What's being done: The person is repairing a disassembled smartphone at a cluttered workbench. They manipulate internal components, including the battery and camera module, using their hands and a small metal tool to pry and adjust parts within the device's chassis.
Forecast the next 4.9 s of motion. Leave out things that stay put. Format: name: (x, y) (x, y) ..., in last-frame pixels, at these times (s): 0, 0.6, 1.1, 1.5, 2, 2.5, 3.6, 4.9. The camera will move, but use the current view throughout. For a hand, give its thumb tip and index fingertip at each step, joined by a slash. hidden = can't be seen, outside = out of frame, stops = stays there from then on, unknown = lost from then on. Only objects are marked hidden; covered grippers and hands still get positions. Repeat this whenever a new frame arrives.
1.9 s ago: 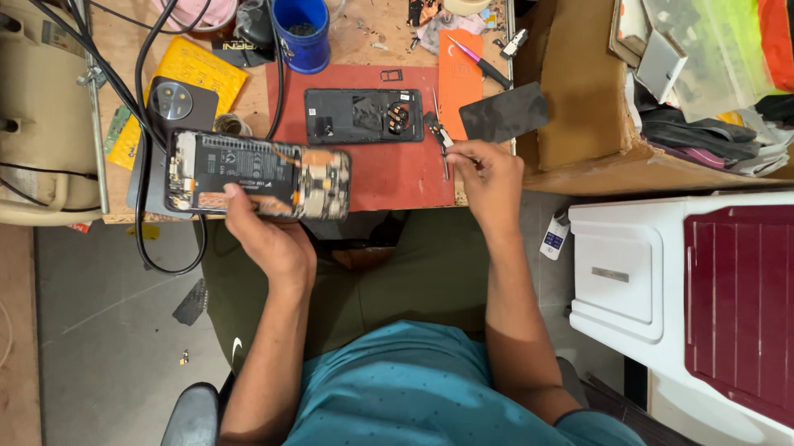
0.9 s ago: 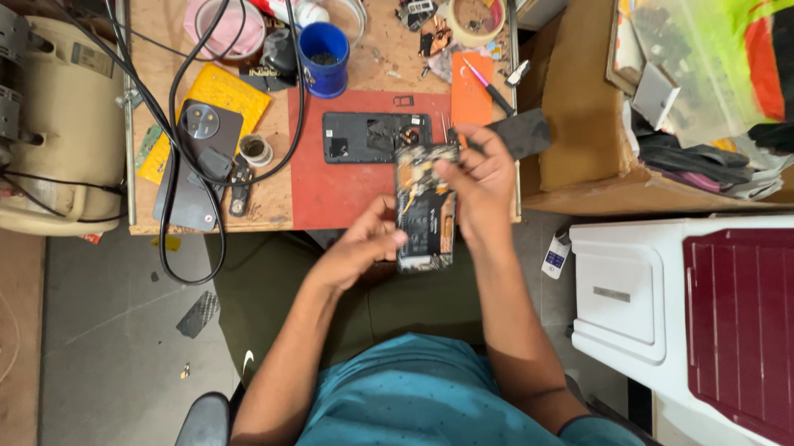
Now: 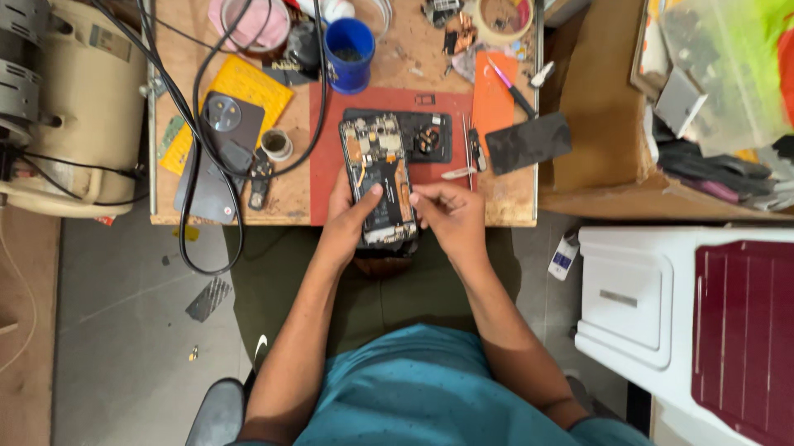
opened smartphone chassis with battery: (378, 181) (370, 170) (369, 168) (390, 198) (457, 237) (381, 211) (387, 179) (388, 179)
left hand: (377, 188)/(373, 163) (373, 181)/(367, 153) (368, 178)/(367, 158) (389, 198)/(385, 179) (434, 226)/(444, 234) (351, 208)/(347, 208) (360, 217)/(328, 154) (361, 222)/(332, 139)
right hand: (412, 197)/(410, 190) (408, 200)/(407, 182) (403, 206)/(406, 177) (420, 229)/(422, 201) (487, 245)/(489, 222) (412, 248)/(405, 183) (413, 214)/(418, 148) (443, 165)/(452, 125)

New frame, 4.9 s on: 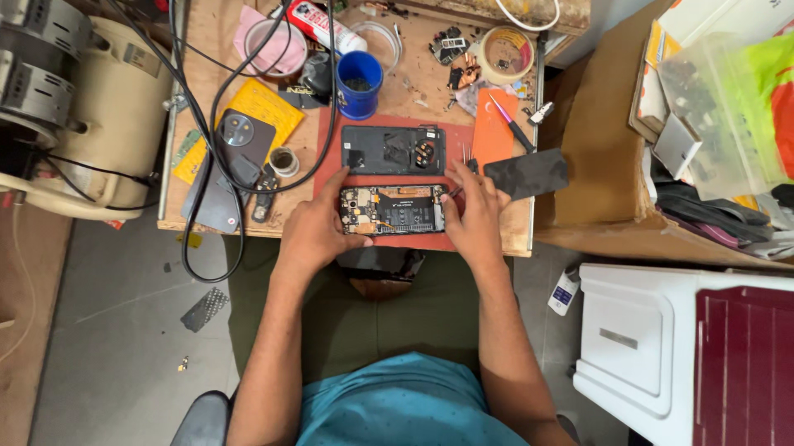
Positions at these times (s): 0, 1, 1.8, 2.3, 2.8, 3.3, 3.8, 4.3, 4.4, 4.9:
small silver metal tweezers: (454, 192) (448, 187) (467, 190) (463, 183) (459, 174) stops
left hand: (365, 249)/(343, 170) (356, 240)/(341, 164) (352, 243)/(350, 185) stops
right hand: (445, 199)/(455, 164) (453, 193)/(446, 167) (472, 191)/(466, 173) (441, 183)/(440, 179) (452, 179)/(457, 179) (504, 202)/(501, 203) (453, 139)/(458, 144) (429, 80)/(439, 71) (429, 81)/(439, 75) (436, 90)/(434, 87)

